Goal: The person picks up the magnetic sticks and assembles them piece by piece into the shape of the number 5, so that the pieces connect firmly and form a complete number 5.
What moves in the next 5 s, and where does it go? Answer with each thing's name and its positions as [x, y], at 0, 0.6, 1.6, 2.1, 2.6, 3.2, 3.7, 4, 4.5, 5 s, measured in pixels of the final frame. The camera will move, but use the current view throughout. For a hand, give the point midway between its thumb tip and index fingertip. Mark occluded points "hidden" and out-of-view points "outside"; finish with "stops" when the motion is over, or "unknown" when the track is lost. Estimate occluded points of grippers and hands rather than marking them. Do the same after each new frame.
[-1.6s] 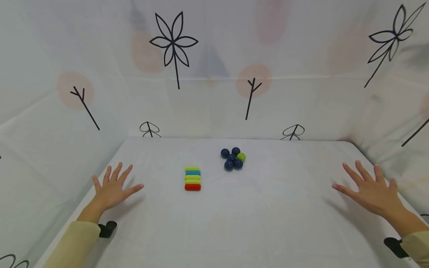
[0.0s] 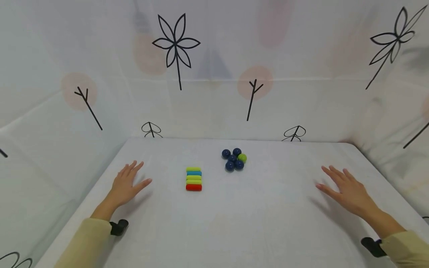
left hand: [151, 172] [157, 170] [168, 167] [174, 166] [180, 165] [187, 165] [190, 165] [194, 165] [197, 165] [199, 167]
right hand: [328, 176] [319, 177] [307, 178] [299, 177] [293, 179] [286, 179] [280, 181] [275, 181] [269, 180] [264, 178]

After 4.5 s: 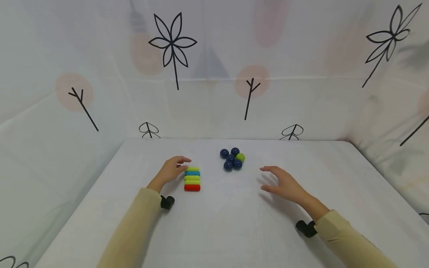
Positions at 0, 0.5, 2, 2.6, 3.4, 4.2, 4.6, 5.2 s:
yellow-green magnetic stick: [192, 170] [193, 169] [216, 174] [228, 182] [236, 188] [240, 191] stops
left hand: [195, 165] [197, 167] [221, 173] [233, 182] [242, 188] [246, 190] stops
right hand: [268, 179] [262, 177] [254, 175] [251, 172] [248, 167] [246, 166] [244, 166] [248, 168]

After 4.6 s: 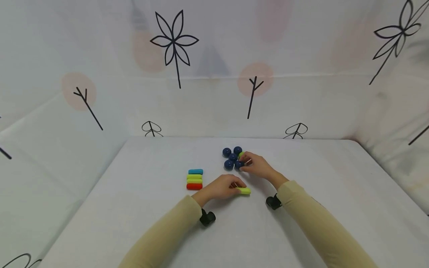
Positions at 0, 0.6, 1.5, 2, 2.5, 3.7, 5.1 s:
dark blue magnetic ball: [239, 165] [242, 167] [251, 180] [255, 187] stops
left hand: [249, 191] [250, 190] [248, 189] [247, 187] [248, 186] [224, 174] [225, 164]
right hand: [247, 166] [250, 168] [258, 180] [262, 187] [261, 189] stops

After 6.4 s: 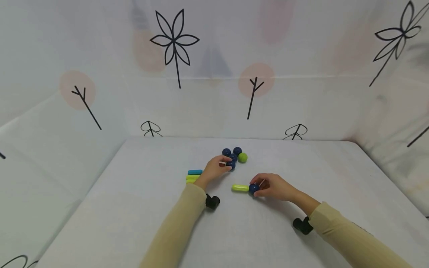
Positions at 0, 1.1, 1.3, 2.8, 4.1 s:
dark blue magnetic ball: [231, 165] [227, 169] [227, 172] [229, 185] [229, 185]
left hand: [238, 165] [234, 168] [234, 171] [234, 182] [205, 169]

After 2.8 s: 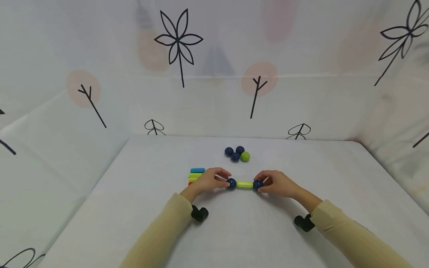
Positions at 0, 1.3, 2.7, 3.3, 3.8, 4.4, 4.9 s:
light blue magnetic stick: [198, 170] [198, 170] [197, 166] [201, 165] [207, 173] [219, 186] [227, 195]
left hand: [236, 181] [208, 167] [202, 165] [206, 165] [213, 172] [224, 184] [232, 194]

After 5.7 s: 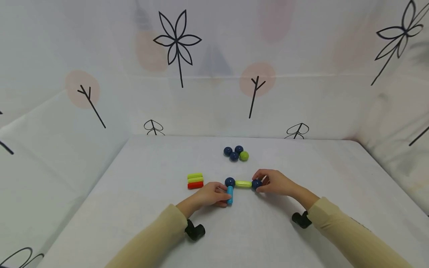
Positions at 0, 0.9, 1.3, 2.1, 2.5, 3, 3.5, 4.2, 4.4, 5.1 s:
dark blue magnetic ball: [230, 182] [230, 183] [233, 182] [240, 182] stops
light blue magnetic stick: [230, 195] [230, 195] [233, 195] [241, 195] stops
dark blue magnetic ball: [234, 156] [234, 156] [234, 156] [234, 156] [234, 156] [234, 156] [234, 156] [234, 157] [233, 158] [229, 168]
left hand: [236, 194] [236, 194] [239, 194] [236, 178] [233, 165] [236, 158] [239, 155] [240, 156] [239, 157] [236, 167]
right hand: [261, 186] [244, 183] [242, 182] [251, 181] stops

